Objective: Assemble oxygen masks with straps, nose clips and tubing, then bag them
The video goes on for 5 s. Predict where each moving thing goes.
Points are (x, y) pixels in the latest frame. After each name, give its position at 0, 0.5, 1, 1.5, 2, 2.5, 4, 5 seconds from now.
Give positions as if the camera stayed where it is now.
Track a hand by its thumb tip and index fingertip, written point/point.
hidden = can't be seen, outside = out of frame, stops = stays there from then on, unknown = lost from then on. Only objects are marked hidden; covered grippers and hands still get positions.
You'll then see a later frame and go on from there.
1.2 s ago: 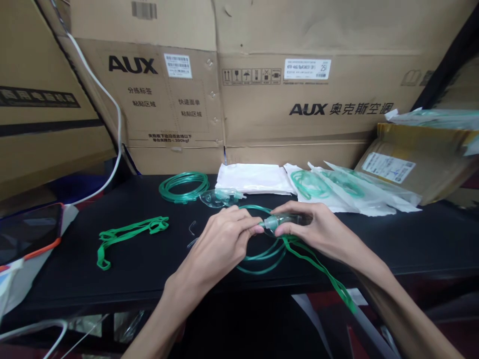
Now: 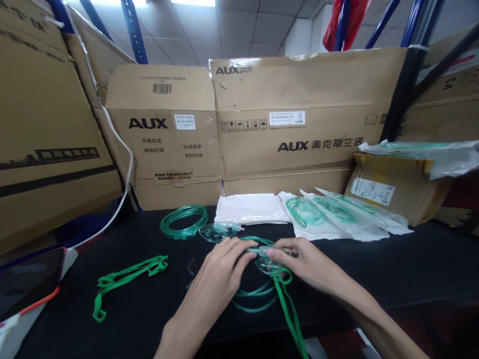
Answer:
clear oxygen mask with green strap: (272, 258) (272, 260) (273, 259) (273, 259) (272, 252) (270, 251) (272, 243) (297, 282)
left hand: (251, 254)/(260, 248) (249, 252)/(257, 255) (249, 252)/(258, 255) (252, 257)/(261, 255) (255, 262)/(262, 263) (248, 257)/(259, 254) (248, 249)/(254, 260) (276, 340)/(280, 299)
right hand: (266, 250)/(270, 265) (266, 250)/(274, 271) (266, 253)/(273, 267) (267, 259)/(265, 256) (270, 266)/(262, 242) (269, 263)/(262, 248) (270, 246)/(269, 224) (290, 221)/(279, 224)

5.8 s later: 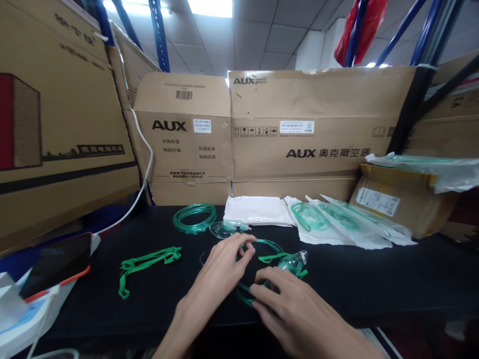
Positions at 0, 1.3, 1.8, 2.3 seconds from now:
clear oxygen mask with green strap: (293, 264) (285, 244) (277, 238) (278, 253)
coiled green tubing: (260, 273) (283, 293) (283, 267) (295, 289)
left hand: (250, 247)/(257, 243) (260, 260)/(269, 258) (277, 295)/(277, 287) (301, 334)/(309, 334)
right hand: (259, 308)/(245, 297) (300, 344)/(285, 320) (308, 295)/(296, 283) (317, 297)/(304, 340)

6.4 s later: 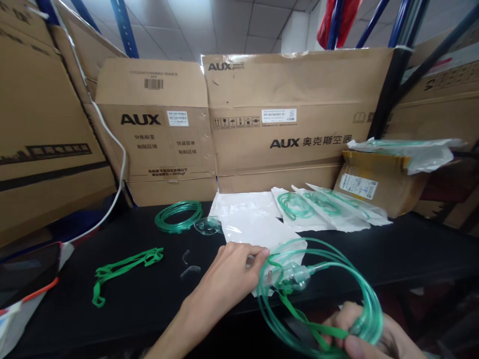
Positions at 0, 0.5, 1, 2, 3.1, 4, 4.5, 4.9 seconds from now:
clear oxygen mask with green strap: hidden hidden hidden (288, 267) (285, 260) (279, 252) (276, 248) (273, 250)
coiled green tubing: hidden hidden hidden (306, 297) (295, 296) (292, 286) (291, 281) (294, 270)
white and clear packaging pouch: (258, 237) (254, 234) (239, 237) (250, 238) (255, 239) (255, 241) (248, 240) (245, 239)
left hand: (267, 250)/(270, 261) (272, 260)/(278, 257) (276, 265)/(285, 258) (281, 267)/(291, 261) (289, 274)/(303, 265) (275, 259)/(286, 251) (270, 251)/(279, 251) (275, 261)/(284, 254)

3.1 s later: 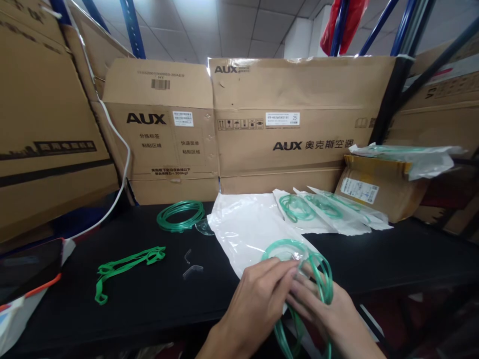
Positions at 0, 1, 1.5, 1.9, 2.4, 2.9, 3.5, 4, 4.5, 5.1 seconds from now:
clear oxygen mask with green strap: (288, 261) (282, 253) (279, 249) (276, 251) (273, 250) (276, 252) (274, 251) (274, 251) (263, 252) (256, 242)
coiled green tubing: (298, 297) (295, 287) (294, 282) (297, 271) (287, 275) (291, 271) (288, 277) (286, 276) (268, 261) (260, 248)
white and clear packaging pouch: (258, 239) (258, 242) (251, 241) (248, 240) (247, 241) (247, 243) (249, 242) (248, 242) (262, 255) (271, 255)
left hand: (292, 275)/(306, 266) (278, 259)/(289, 252) (274, 252)/(282, 252) (278, 262)/(287, 256) (281, 264)/(293, 260) (282, 265)/(293, 263) (283, 265)/(294, 264) (282, 264)/(295, 263) (294, 275)/(307, 270) (298, 281)/(311, 282)

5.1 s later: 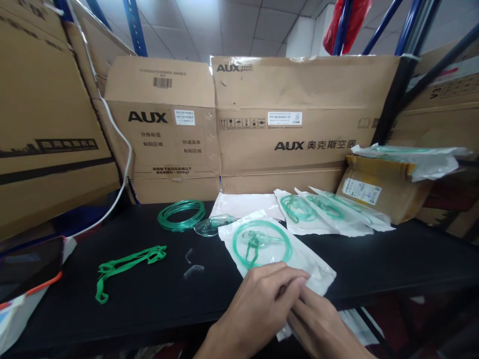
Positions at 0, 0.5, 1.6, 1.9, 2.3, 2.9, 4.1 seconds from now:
clear oxygen mask with green strap: (258, 242) (257, 246) (342, 198) stops
coiled green tubing: (262, 248) (262, 253) (348, 202) stops
white and clear packaging pouch: (273, 255) (266, 258) (348, 202) stops
clear oxygen mask without strap: hidden hidden (217, 224) (217, 224) (212, 227) (225, 234) (257, 252)
left hand: (301, 282)/(314, 283) (315, 322)/(301, 349) (265, 280)/(271, 295) (255, 280)/(260, 283) (189, 276)/(190, 273) (210, 262)/(216, 247) (216, 261)/(228, 256)
right hand: (292, 308)/(274, 310) (299, 304)/(282, 273) (373, 211)/(356, 202) (290, 216)/(273, 208) (223, 233)/(210, 214) (232, 241)/(226, 226) (262, 263)/(254, 240)

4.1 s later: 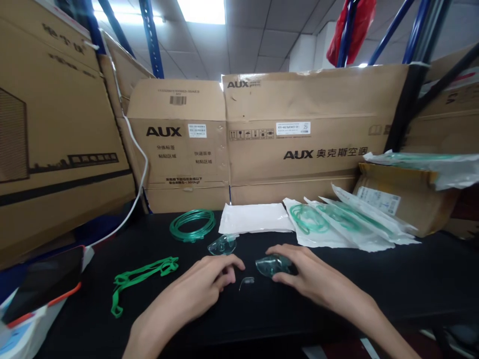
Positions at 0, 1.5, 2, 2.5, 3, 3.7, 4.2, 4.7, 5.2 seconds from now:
clear oxygen mask without strap: (272, 265) (273, 274) (275, 272) (271, 252) (270, 240) (272, 270) (282, 246) (285, 254) (280, 253)
bent metal nose clip: (246, 280) (257, 267) (258, 264) (263, 242) (265, 232) (259, 274) (274, 245) (279, 245) (275, 244)
left hand: (229, 274)/(241, 269) (261, 278)/(262, 264) (260, 273)/(261, 254) (263, 245)/(259, 234) (269, 239)/(268, 247) (267, 277)/(266, 282) (272, 247)/(278, 249) (276, 252)/(283, 248) (272, 251)/(278, 244)
right hand: (277, 278)/(267, 252) (271, 274)/(267, 264) (274, 269)/(269, 263) (270, 262)/(265, 247) (272, 247)/(268, 235) (275, 290)/(261, 251) (279, 267)/(278, 240) (281, 256)/(285, 248) (276, 255)/(281, 251)

